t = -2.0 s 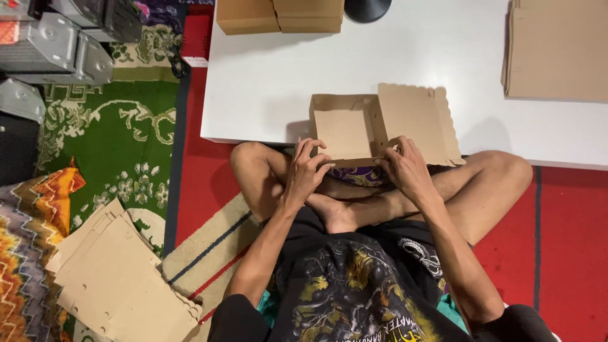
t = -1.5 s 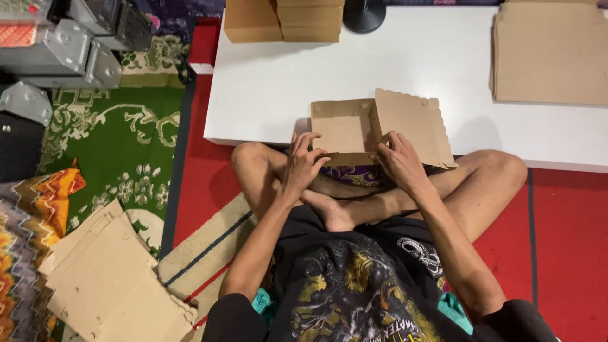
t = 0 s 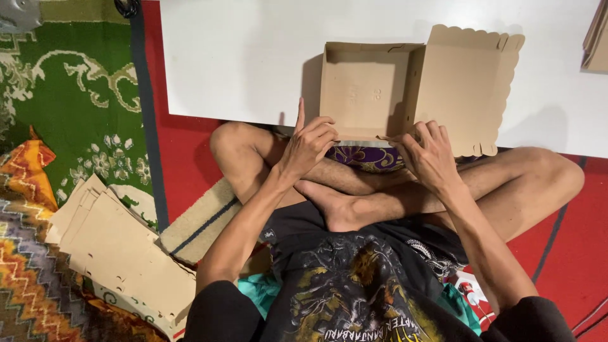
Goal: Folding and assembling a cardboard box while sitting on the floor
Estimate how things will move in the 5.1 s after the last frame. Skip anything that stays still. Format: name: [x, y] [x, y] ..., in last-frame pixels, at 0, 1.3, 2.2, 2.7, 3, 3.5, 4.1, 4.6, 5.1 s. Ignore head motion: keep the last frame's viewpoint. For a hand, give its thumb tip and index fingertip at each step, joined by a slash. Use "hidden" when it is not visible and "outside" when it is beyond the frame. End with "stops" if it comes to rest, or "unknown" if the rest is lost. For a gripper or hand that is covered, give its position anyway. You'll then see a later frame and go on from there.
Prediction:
brown cardboard box with scalloped lid: [412, 92] [410, 82] [367, 114] [374, 126] [370, 123] [368, 167] [349, 215] [358, 219] [365, 225]
left hand: [335, 140]/[336, 139] [343, 164]/[346, 150] [337, 147]/[316, 124] [335, 136]/[323, 121] [344, 126]/[346, 96] [338, 152]/[346, 142] [323, 178]/[325, 177] [375, 190]/[380, 184] [341, 191]/[342, 190]
right hand: [398, 145]/[407, 145] [426, 138]/[411, 128] [427, 140]/[427, 119] [414, 138]/[427, 115] [377, 122]/[379, 90] [398, 151]/[395, 138] [391, 197]/[391, 186] [409, 201]/[405, 198] [370, 200]/[363, 192]

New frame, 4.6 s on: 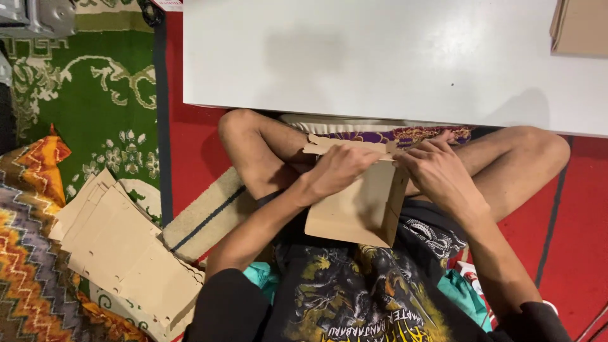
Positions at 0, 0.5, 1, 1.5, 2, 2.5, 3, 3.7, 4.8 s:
brown cardboard box with scalloped lid: [359, 190] [365, 192] [367, 191] [375, 188] [370, 200] [369, 190] [365, 187] [359, 165] [367, 166]
left hand: [374, 161]/[379, 158] [343, 161]/[343, 162] [336, 159]/[346, 157] [336, 163]/[338, 155] [342, 171]/[342, 170] [347, 167]/[347, 167] [347, 159]/[347, 161] [340, 138]/[343, 135] [348, 146]/[352, 144]
right hand: [406, 168]/[402, 166] [369, 164]/[362, 159] [406, 173]/[402, 164] [420, 174]/[410, 159] [355, 175]/[344, 160] [406, 162]/[397, 151] [387, 162]/[373, 155] [364, 143]/[356, 134] [416, 144]/[407, 136]

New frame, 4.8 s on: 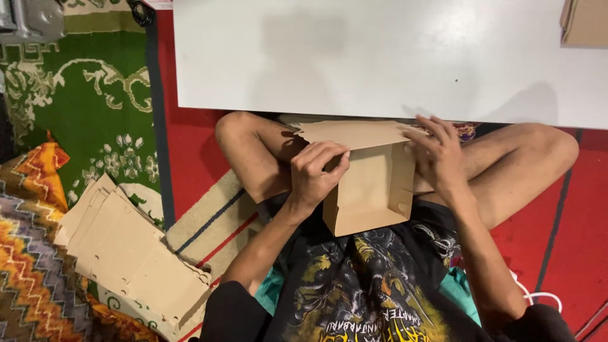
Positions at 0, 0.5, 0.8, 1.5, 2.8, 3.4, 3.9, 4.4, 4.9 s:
brown cardboard box with scalloped lid: [366, 171] [364, 173] [357, 179] [359, 182] [358, 183] [354, 206] [357, 224] [343, 176] [339, 145]
left hand: [346, 152]/[349, 151] [340, 156]/[343, 154] [347, 155]/[349, 155] [348, 157]/[352, 157] [344, 160]/[347, 159] [342, 180]/[345, 183] [342, 214]/[343, 216] [317, 158]/[318, 162] [319, 124]/[320, 127]
right hand: [416, 145]/[406, 138] [405, 149]/[401, 142] [360, 158]/[353, 149] [359, 159]/[350, 153] [355, 160]/[345, 151] [348, 174]/[341, 168] [391, 179]/[382, 173] [395, 128]/[385, 120] [387, 108]/[375, 100]

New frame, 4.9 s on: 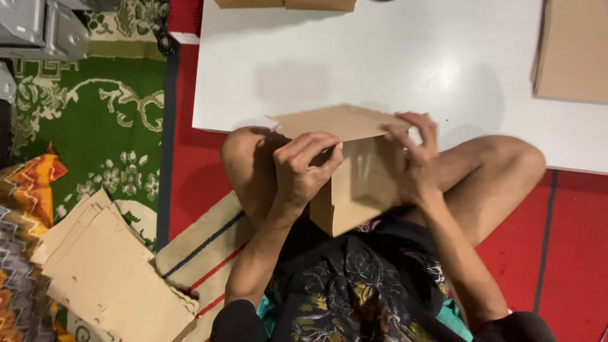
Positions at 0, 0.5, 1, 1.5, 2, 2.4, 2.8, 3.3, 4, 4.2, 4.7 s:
left hand: [339, 142]/[341, 143] [340, 145]/[341, 144] [340, 141]/[343, 140] [336, 149]/[338, 150] [340, 148]/[342, 150] [342, 149]/[347, 150] [341, 146]/[344, 147] [338, 150]/[339, 151] [342, 155]/[345, 156] stops
right hand: [395, 135]/[385, 127] [384, 136]/[378, 130] [385, 132]/[379, 123] [386, 136]/[380, 128] [396, 139]/[387, 130] [397, 140]/[389, 132] [377, 144]/[369, 140] [376, 144]/[371, 136] [379, 146]/[373, 140] [359, 156]/[354, 148] [356, 157]/[353, 148]

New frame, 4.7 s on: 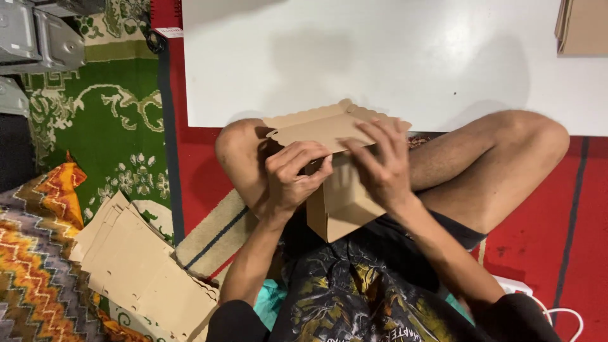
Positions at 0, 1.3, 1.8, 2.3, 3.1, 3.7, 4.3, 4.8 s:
brown cardboard box with scalloped lid: [342, 167] [335, 154] [331, 154] [352, 162] [343, 164] stops
left hand: [330, 152]/[331, 154] [333, 156]/[322, 139] [324, 158]/[315, 147] [323, 152]/[323, 148] [335, 155]/[337, 155] [329, 156]/[331, 158] stops
right hand: [347, 148]/[342, 139] [359, 136]/[351, 128] [382, 131]/[372, 120] [399, 131]/[389, 123] [346, 153]/[337, 148] [358, 143]/[351, 137] [384, 135]/[373, 128] [383, 141]/[375, 133]

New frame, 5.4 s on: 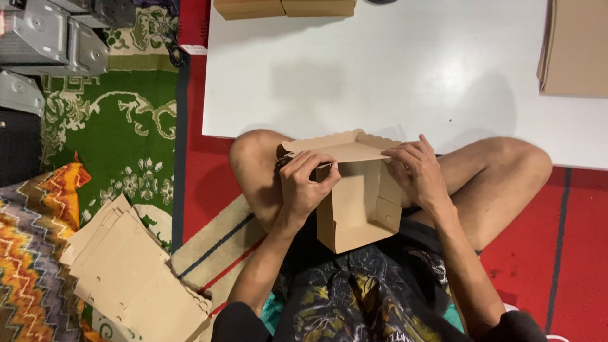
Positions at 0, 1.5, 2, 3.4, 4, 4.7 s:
left hand: [332, 162]/[333, 164] [334, 164]/[339, 164] [342, 171]/[345, 172] [335, 164]/[340, 167] stops
right hand: [392, 164]/[384, 156] [341, 166]/[336, 159] [358, 165]/[353, 157] [387, 157]/[382, 149] [397, 154]/[396, 149] [384, 153]/[378, 149]

